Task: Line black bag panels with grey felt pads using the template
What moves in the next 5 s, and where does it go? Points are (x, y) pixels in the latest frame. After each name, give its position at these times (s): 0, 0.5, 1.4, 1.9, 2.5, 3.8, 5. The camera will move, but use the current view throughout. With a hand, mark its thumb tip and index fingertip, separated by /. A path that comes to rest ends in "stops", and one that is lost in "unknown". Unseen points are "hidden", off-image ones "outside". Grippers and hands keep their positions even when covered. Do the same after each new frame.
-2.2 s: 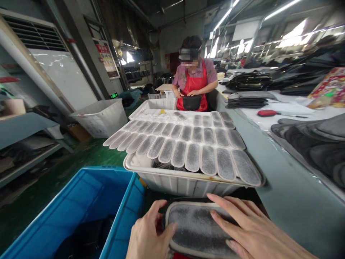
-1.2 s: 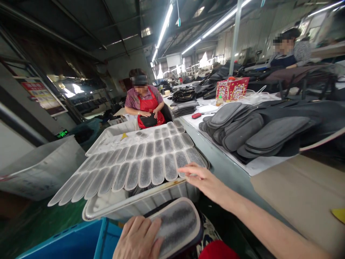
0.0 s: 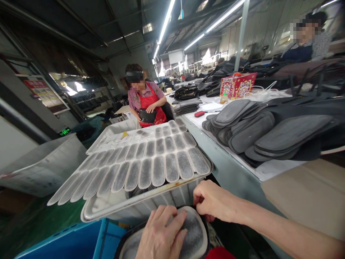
left hand: (179, 229)/(188, 213) (180, 224)/(187, 216) (180, 224)/(187, 218) (177, 226)/(187, 220) (180, 231)/(187, 223) (181, 233)/(185, 224) (188, 232)/(190, 216)
right hand: (205, 212)/(199, 216) (204, 210)/(198, 213) (193, 205)/(191, 211) (188, 201)/(191, 211) (191, 214)/(193, 214) (187, 207)/(190, 214) (190, 204)/(195, 214)

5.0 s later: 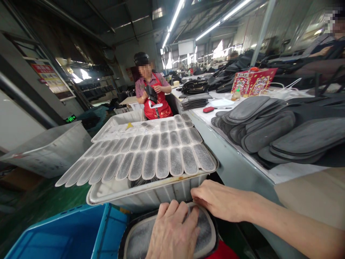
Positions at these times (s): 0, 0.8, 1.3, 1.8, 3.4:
left hand: (196, 226)/(199, 211) (190, 224)/(200, 220) (191, 213)/(201, 222) (186, 207)/(194, 205) (209, 235)/(220, 238)
right hand: (199, 199)/(204, 209) (201, 203)/(206, 209) (211, 210)/(214, 222) (213, 211)/(215, 224) (214, 220)/(227, 245)

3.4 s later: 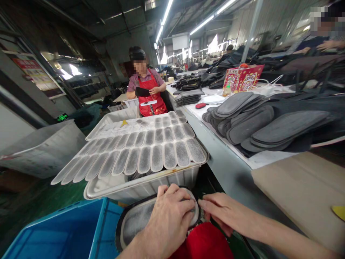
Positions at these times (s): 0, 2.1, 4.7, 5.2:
left hand: (193, 212)/(201, 214) (193, 200)/(196, 183) unknown
right hand: (197, 200)/(207, 219) (173, 205)/(173, 194) unknown

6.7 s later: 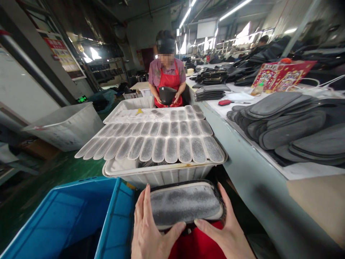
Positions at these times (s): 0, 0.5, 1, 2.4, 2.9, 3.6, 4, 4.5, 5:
left hand: (174, 214)/(148, 186) (173, 226)/(176, 227) (176, 228)/(179, 238) (173, 218)/(173, 182) (185, 220)/(177, 178) (182, 223)/(188, 231) (180, 226)/(190, 234) unknown
right hand: (200, 211)/(220, 186) (211, 225)/(212, 204) (205, 225)/(208, 233) (203, 217)/(220, 179) (203, 219)/(219, 183) (207, 223)/(209, 232) (207, 222)/(208, 234) unknown

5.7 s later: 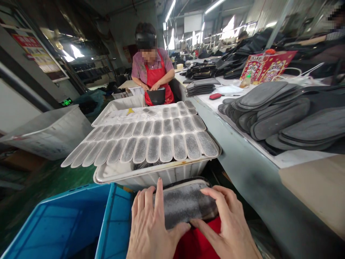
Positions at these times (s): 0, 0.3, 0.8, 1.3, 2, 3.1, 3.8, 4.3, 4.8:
black bag with grey oval felt pad: (178, 205) (182, 206) (183, 206) (184, 208) (183, 208) (169, 209) (164, 214) (165, 206) (179, 209)
left hand: (177, 216)/(160, 181) (176, 219)/(164, 186) (175, 220)/(164, 188) (175, 221)/(163, 189) (182, 227)/(165, 190) (158, 226)/(134, 197) (153, 235)/(140, 198) (148, 229)/(143, 197) (146, 193)/(156, 196)
right hand: (199, 213)/(203, 191) (201, 222)/(217, 183) (208, 206)/(210, 185) (213, 220)/(210, 186) (200, 219)/(198, 176) (179, 227)/(174, 179) (171, 237)/(161, 189) (173, 227)/(161, 191) unknown

